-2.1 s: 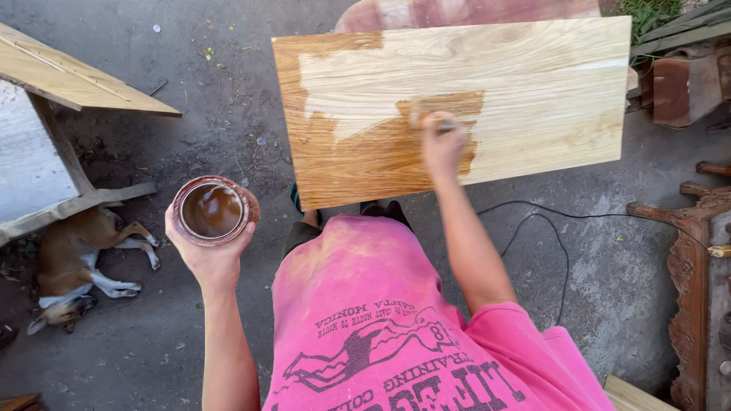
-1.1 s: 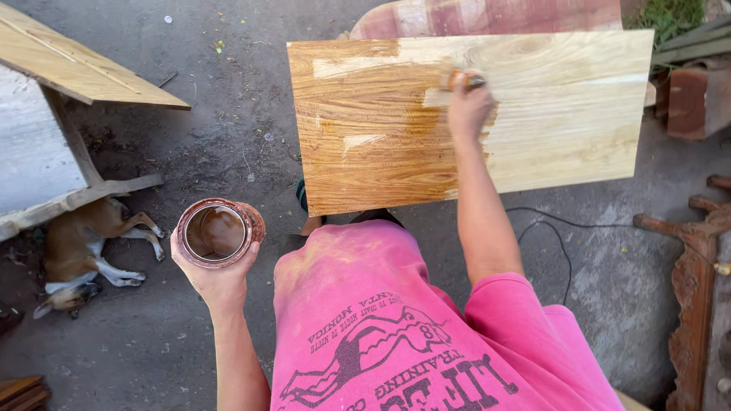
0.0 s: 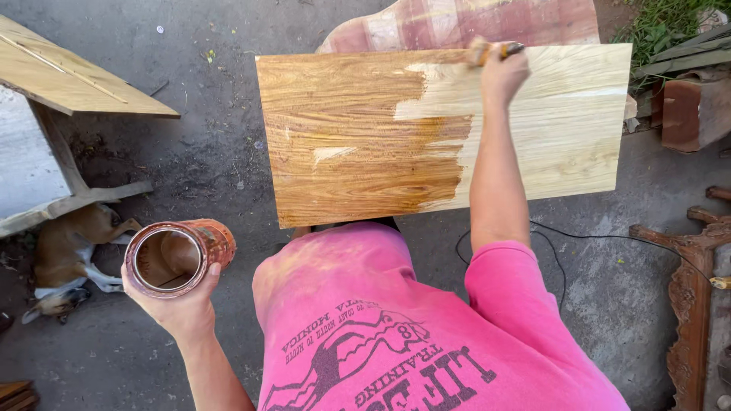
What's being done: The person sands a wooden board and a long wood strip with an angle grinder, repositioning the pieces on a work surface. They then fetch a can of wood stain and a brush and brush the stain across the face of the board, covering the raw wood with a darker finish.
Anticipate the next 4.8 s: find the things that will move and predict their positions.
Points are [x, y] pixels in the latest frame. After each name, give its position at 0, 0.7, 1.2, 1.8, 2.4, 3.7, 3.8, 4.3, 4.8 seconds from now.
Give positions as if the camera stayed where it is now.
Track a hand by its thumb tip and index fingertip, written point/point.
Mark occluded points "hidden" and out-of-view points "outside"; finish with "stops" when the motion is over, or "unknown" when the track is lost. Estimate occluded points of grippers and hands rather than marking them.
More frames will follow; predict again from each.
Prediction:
open can of wood stain: [175, 257] [180, 237] [175, 234] [163, 238] [156, 240] [304, 248] [330, 244] [433, 226] [449, 227]
orange-handled paintbrush: [492, 51] [432, 112] [480, 123] [436, 146] [301, 173] [498, 215] [511, 217] [509, 258] [465, 229]
left hand: [222, 264]/[135, 257] [229, 249]/[143, 233] [226, 244]/[136, 228] [209, 252]/[125, 233] [202, 253]/[117, 230] [333, 268]/[276, 236] [357, 265]/[306, 227] [436, 249]/[423, 200] [448, 247]/[443, 200]
right hand: [491, 25]/[486, 35] [435, 94]/[434, 97] [465, 108]/[464, 109] [422, 141]/[425, 140] [309, 168]/[308, 160] [497, 214]/[500, 209] [513, 217]/[515, 212] [518, 259]/[521, 252] [461, 232]/[467, 223]

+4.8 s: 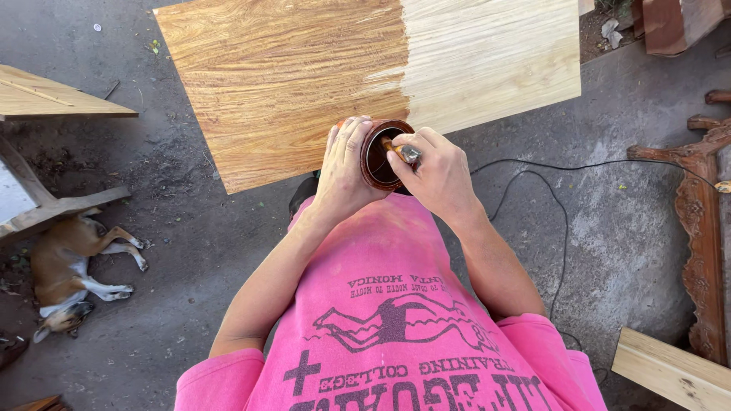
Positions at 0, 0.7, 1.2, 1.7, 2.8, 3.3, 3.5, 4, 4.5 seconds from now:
open can of wood stain: [386, 154] [426, 121] [397, 123] [354, 142] [325, 169] [339, 155] [343, 149] [350, 146] [344, 154]
orange-handled paintbrush: [395, 148] [480, 119] [498, 71] [557, 50] [397, 64] [480, 45] [551, 19] [498, 30] [485, 12]
left hand: [394, 179]/[368, 122] [437, 148]/[411, 91] [425, 142]/[373, 104] [387, 158]/[327, 128] [361, 182]/[293, 164] [373, 173]/[312, 146] [378, 171]/[317, 139] [385, 169]/[323, 135] [382, 171]/[311, 146]
right hand: [391, 153]/[396, 141] [489, 111]/[489, 110] [504, 62]/[501, 60] [549, 42]/[550, 40] [389, 58]/[387, 62] [486, 22]/[481, 40] [553, 1]/[547, 18] [504, 15]/[496, 31] [474, 6]/[474, 11]

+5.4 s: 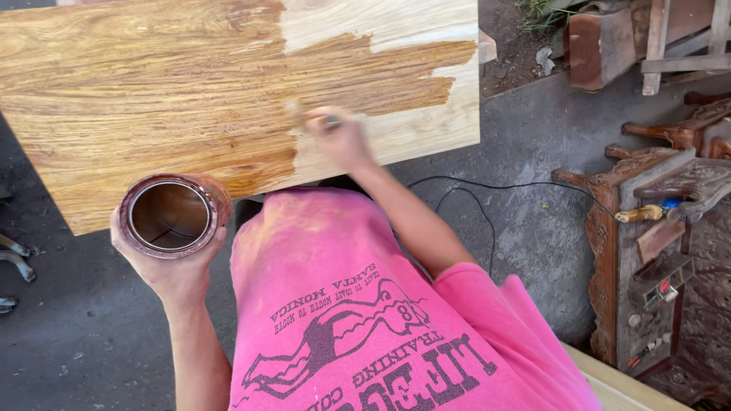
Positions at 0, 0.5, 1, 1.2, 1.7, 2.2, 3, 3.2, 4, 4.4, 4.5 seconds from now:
open can of wood stain: [174, 215] [211, 188] [218, 192] [214, 193] [214, 181] [242, 166] [300, 170] [302, 173] [261, 178] [226, 205] [211, 206]
orange-handled paintbrush: [313, 119] [439, 86] [497, 64] [474, 84] [491, 117] [483, 125] [310, 162] [309, 164] [372, 160] [393, 155] [442, 148]
left hand: [228, 228]/[129, 209] [258, 211]/[170, 175] [266, 214]/[178, 180] [263, 214]/[174, 182] [258, 207]/[175, 169] [278, 190]/[207, 147] [321, 188]/[270, 147] [321, 190]/[272, 150] [297, 194]/[223, 164] [268, 217]/[191, 192] [254, 219]/[174, 196]
right hand: [311, 115]/[310, 108] [443, 76]/[443, 77] [494, 45]/[490, 47] [478, 74]/[479, 71] [479, 113]/[480, 108] [482, 119]/[486, 115] [304, 167]/[311, 155] [302, 170]/[309, 157] [379, 159]/[378, 152] [400, 157]/[401, 152] [441, 148]/[443, 144]

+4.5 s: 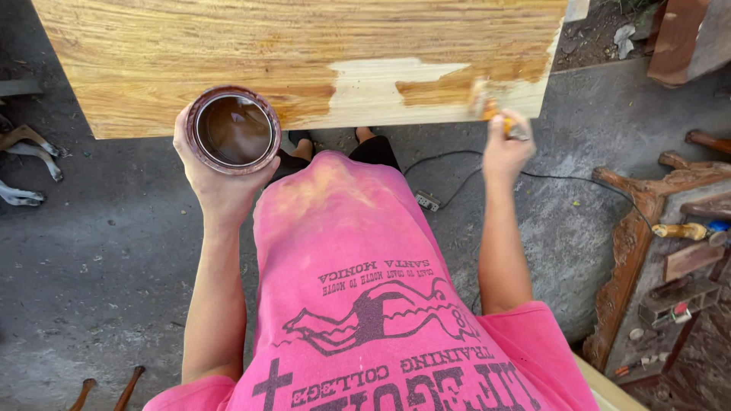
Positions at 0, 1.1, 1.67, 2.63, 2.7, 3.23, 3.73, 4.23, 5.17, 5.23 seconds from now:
open can of wood stain: [233, 130] [160, 144] [174, 135] [205, 129] [206, 132] [218, 130] [213, 126] [202, 129] [151, 148] [150, 146]
orange-handled paintbrush: [493, 113] [289, 106] [288, 98] [558, 78] [557, 86] [554, 138] [506, 137] [348, 141] [360, 133] [400, 133]
left hand: [277, 153]/[195, 111] [215, 174]/[109, 131] [225, 173]/[123, 120] [255, 174]/[154, 109] [258, 176]/[157, 111] [263, 175]/[173, 109] [256, 172]/[169, 104] [249, 169]/[157, 107] [207, 179]/[99, 137] [209, 175]/[103, 133]
right hand: [492, 113]/[496, 108] [296, 113]/[302, 103] [290, 104]/[296, 99] [571, 60]/[568, 70] [588, 55]/[584, 69] [573, 123]/[570, 125] [513, 138]/[518, 133] [354, 150]/[357, 144] [365, 136]/[367, 133] [406, 130]/[410, 129]

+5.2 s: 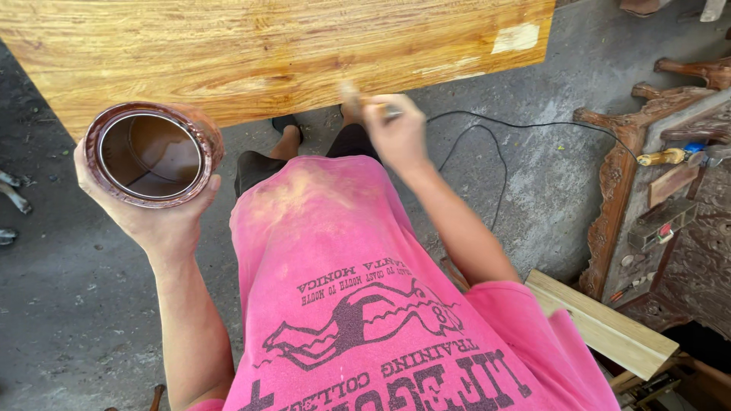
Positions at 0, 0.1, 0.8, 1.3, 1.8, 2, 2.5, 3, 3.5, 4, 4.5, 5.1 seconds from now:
open can of wood stain: [153, 153] [152, 151] [147, 118] [113, 91] [113, 94] [126, 95] [180, 94] [224, 109] [206, 105] [197, 91] [197, 96] [185, 78]
orange-handled paintbrush: [365, 104] [406, 98] [541, 55] [514, 39] [410, 98] [490, 78] [385, 75] [217, 134] [212, 107] [224, 93] [258, 73] [295, 60]
left hand: [220, 179]/[94, 149] [220, 174]/[97, 144] [222, 161]/[79, 103] [208, 142]/[24, 69] [205, 145]/[29, 70] [211, 142]/[46, 64] [239, 126]/[103, 50] [269, 151]/[137, 65] [259, 151]/[110, 55] [254, 128]/[102, 41] [255, 136]/[125, 41] [255, 115]/[138, 14]
right hand: [371, 106]/[373, 103] [412, 94]/[415, 92] [538, 40]/[542, 38] [520, 33]/[525, 27] [427, 100]/[429, 93] [484, 75]/[486, 70] [393, 89]/[397, 73] [221, 149]/[220, 123] [211, 125]/[200, 94] [221, 102]/[225, 79] [256, 76]/[263, 49] [295, 69]/[310, 59]

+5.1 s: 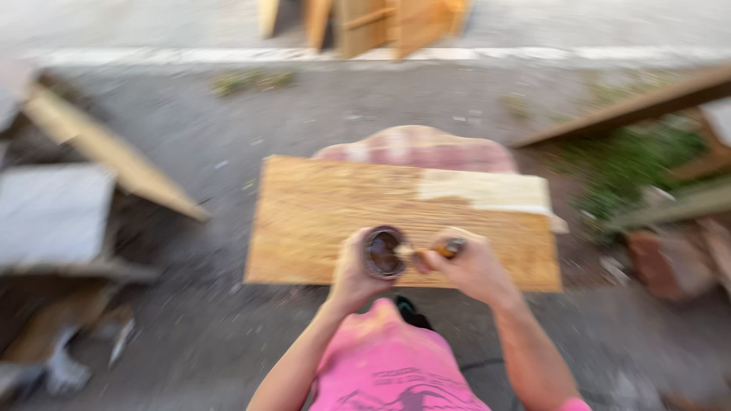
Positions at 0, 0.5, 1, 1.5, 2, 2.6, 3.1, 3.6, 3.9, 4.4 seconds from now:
open can of wood stain: [384, 252] [410, 247] [412, 245] [383, 265] [350, 267] [345, 260] [371, 254] [383, 262] stops
orange-handled paintbrush: [429, 251] [466, 255] [517, 210] [480, 198] [461, 187] [501, 181] [511, 186] [563, 188] [568, 185] [573, 209]
left hand: [402, 273]/[382, 230] [426, 272]/[401, 224] [431, 267]/[398, 225] [405, 285]/[364, 248] [375, 283]/[328, 253] [371, 278]/[324, 246] [395, 275]/[353, 239] [409, 285]/[363, 247] stops
right hand: [429, 254]/[435, 253] [476, 252]/[476, 251] [524, 206]/[521, 205] [482, 189]/[483, 192] [452, 179]/[454, 181] [498, 170]/[504, 175] [509, 176]/[509, 187] [563, 178]/[565, 182] [568, 174]/[570, 180] [574, 197]/[573, 205]

